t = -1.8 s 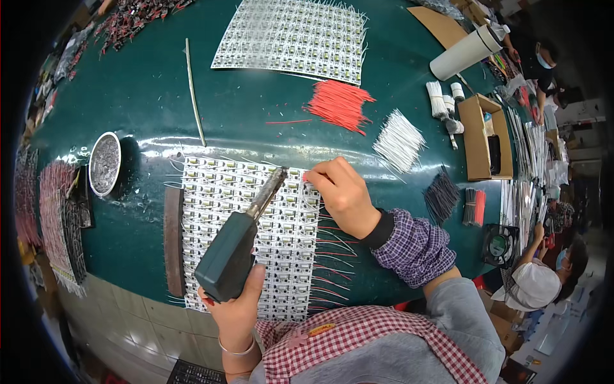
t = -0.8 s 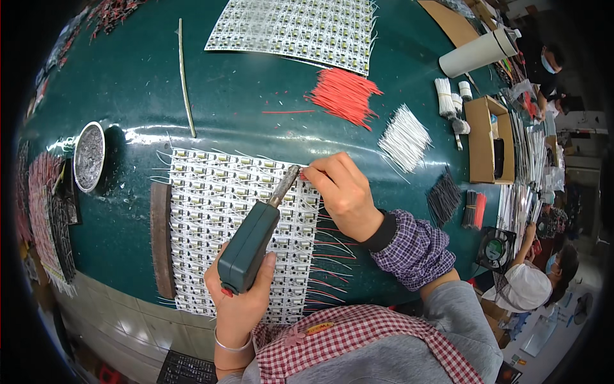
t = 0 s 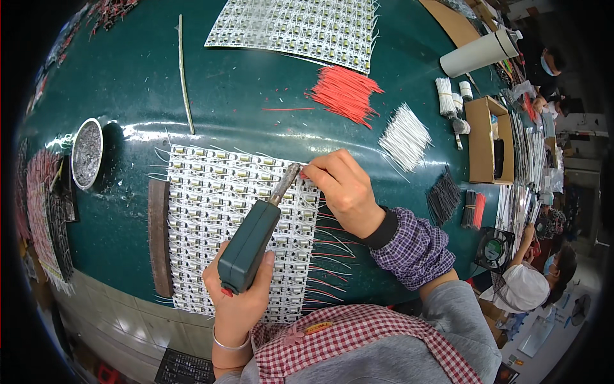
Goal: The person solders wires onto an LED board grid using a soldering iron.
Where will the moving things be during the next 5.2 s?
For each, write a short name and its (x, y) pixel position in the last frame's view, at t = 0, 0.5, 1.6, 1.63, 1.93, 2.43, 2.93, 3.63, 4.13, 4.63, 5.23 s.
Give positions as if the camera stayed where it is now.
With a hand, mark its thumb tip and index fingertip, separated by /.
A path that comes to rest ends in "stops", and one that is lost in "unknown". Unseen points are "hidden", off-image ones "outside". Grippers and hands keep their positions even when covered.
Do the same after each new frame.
dark green soldering gun: (254, 234) (238, 243) (250, 236) (246, 237) (96, 341) (160, 274) (243, 259) (243, 257) (253, 253) (254, 252) (244, 261)
left hand: (269, 252)/(260, 250) (261, 263)/(248, 255) (266, 258)/(252, 248) (264, 260)/(248, 249) (116, 291)/(99, 279) (196, 284)/(164, 263) (262, 276)/(242, 267) (261, 273)/(250, 264) (264, 272)/(256, 267) (264, 270)/(257, 267) (261, 277)/(250, 270)

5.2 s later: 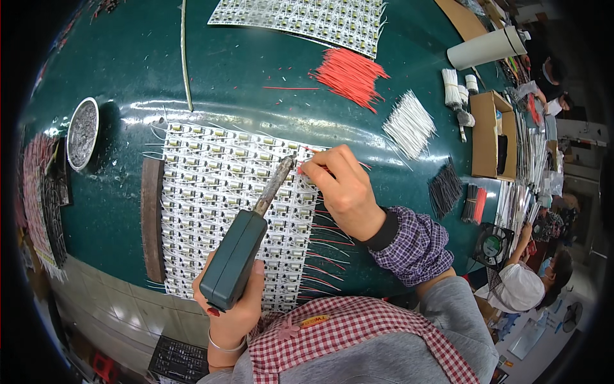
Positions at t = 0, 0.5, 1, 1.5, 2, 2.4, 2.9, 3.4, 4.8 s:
dark green soldering gun: (239, 246) (231, 254) (242, 258) (247, 255) (236, 263) (241, 259) (249, 254) (238, 260) (248, 269)
left hand: (256, 263)/(245, 255) (255, 269)/(237, 260) (257, 273)/(246, 263) (259, 271)/(251, 265) (254, 278)/(243, 269) (258, 274)/(248, 266) (260, 272)/(252, 265) (257, 277)/(245, 268) (258, 285)/(252, 279)
right hand: (318, 183)/(307, 166) (319, 193)/(309, 175) (317, 199)/(304, 182) stops

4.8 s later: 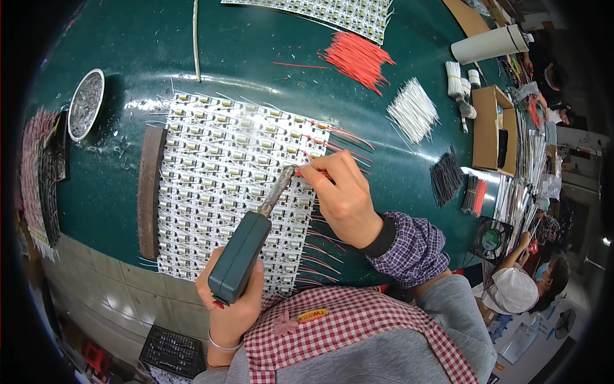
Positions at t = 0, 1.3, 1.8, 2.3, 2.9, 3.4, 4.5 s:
dark green soldering gun: (246, 246) (238, 260) (241, 259) (236, 260) (226, 267) (236, 272) (231, 276)
left hand: (256, 263)/(249, 257) (254, 276)/(243, 265) (254, 276)/(246, 268) (251, 278)/(237, 269) (252, 284)/(239, 276) (254, 289)/(242, 280) (248, 290)/(235, 281)
right hand: (318, 186)/(307, 168) (317, 193)/(303, 182) (314, 195)/(301, 182) (313, 198)/(303, 182) (317, 201)/(307, 188) (314, 206)/(302, 196) (315, 205)/(300, 197)

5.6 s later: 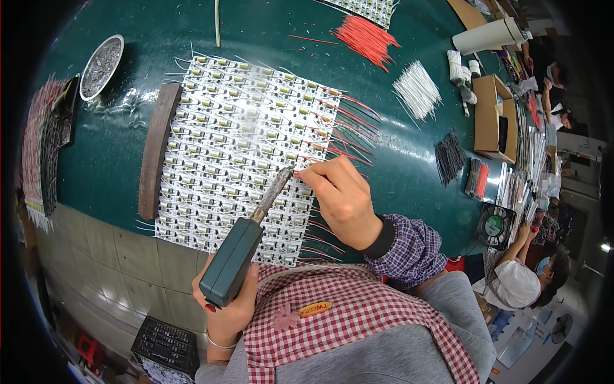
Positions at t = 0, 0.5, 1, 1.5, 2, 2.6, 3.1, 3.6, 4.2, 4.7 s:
dark green soldering gun: (236, 251) (242, 248) (228, 257) (230, 262) (238, 263) (234, 267) (231, 272) (237, 275) (236, 276) (229, 278)
left hand: (252, 269)/(243, 256) (254, 266)/(247, 258) (246, 272)/(231, 260) (251, 276)/(237, 267) (251, 278)/(244, 270) (250, 280)/(243, 273) (250, 284)/(239, 278) (250, 289)/(244, 283) (252, 290)/(241, 283) (253, 294)/(234, 283)

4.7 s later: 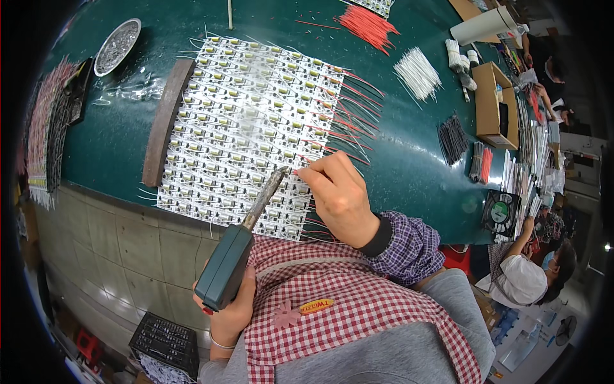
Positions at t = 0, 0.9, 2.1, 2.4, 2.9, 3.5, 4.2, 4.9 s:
dark green soldering gun: (229, 256) (238, 261) (240, 259) (230, 264) (230, 268) (236, 272) (230, 277) (234, 282)
left hand: (253, 274)/(234, 261) (251, 277)/(245, 275) (251, 275)/(246, 271) (253, 278)/(238, 268) (252, 282)/(233, 270) (251, 285)/(243, 282) (248, 288)/(235, 280) (249, 294)/(242, 288)
right hand: (317, 183)/(302, 171) (312, 195)/(299, 185) (309, 192)/(298, 185) (310, 192)/(299, 185) (313, 198)/(303, 189) (306, 205)/(297, 200) (310, 209)/(298, 200) (304, 217)/(296, 212)

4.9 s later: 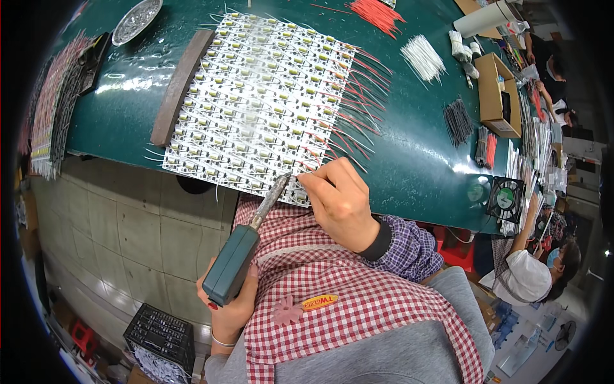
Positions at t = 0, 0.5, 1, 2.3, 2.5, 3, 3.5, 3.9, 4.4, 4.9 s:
dark green soldering gun: (236, 254) (239, 252) (227, 258) (234, 265) (237, 263) (170, 271) (82, 158) (59, 77) (80, 130) (119, 153)
left hand: (251, 268)/(244, 261) (253, 269)/(246, 264) (248, 275)/(235, 258) (251, 279)/(239, 270) (252, 278)/(242, 271) (192, 280)/(172, 265) unknown
right hand: (313, 186)/(306, 177) (309, 183)/(304, 177) (311, 185)/(305, 179) (303, 194)/(304, 193) (303, 194)/(305, 194) (300, 193)/(303, 195) (299, 195)/(304, 193) (350, 176)/(355, 176) (424, 99)/(429, 97) (413, 72)/(414, 69)

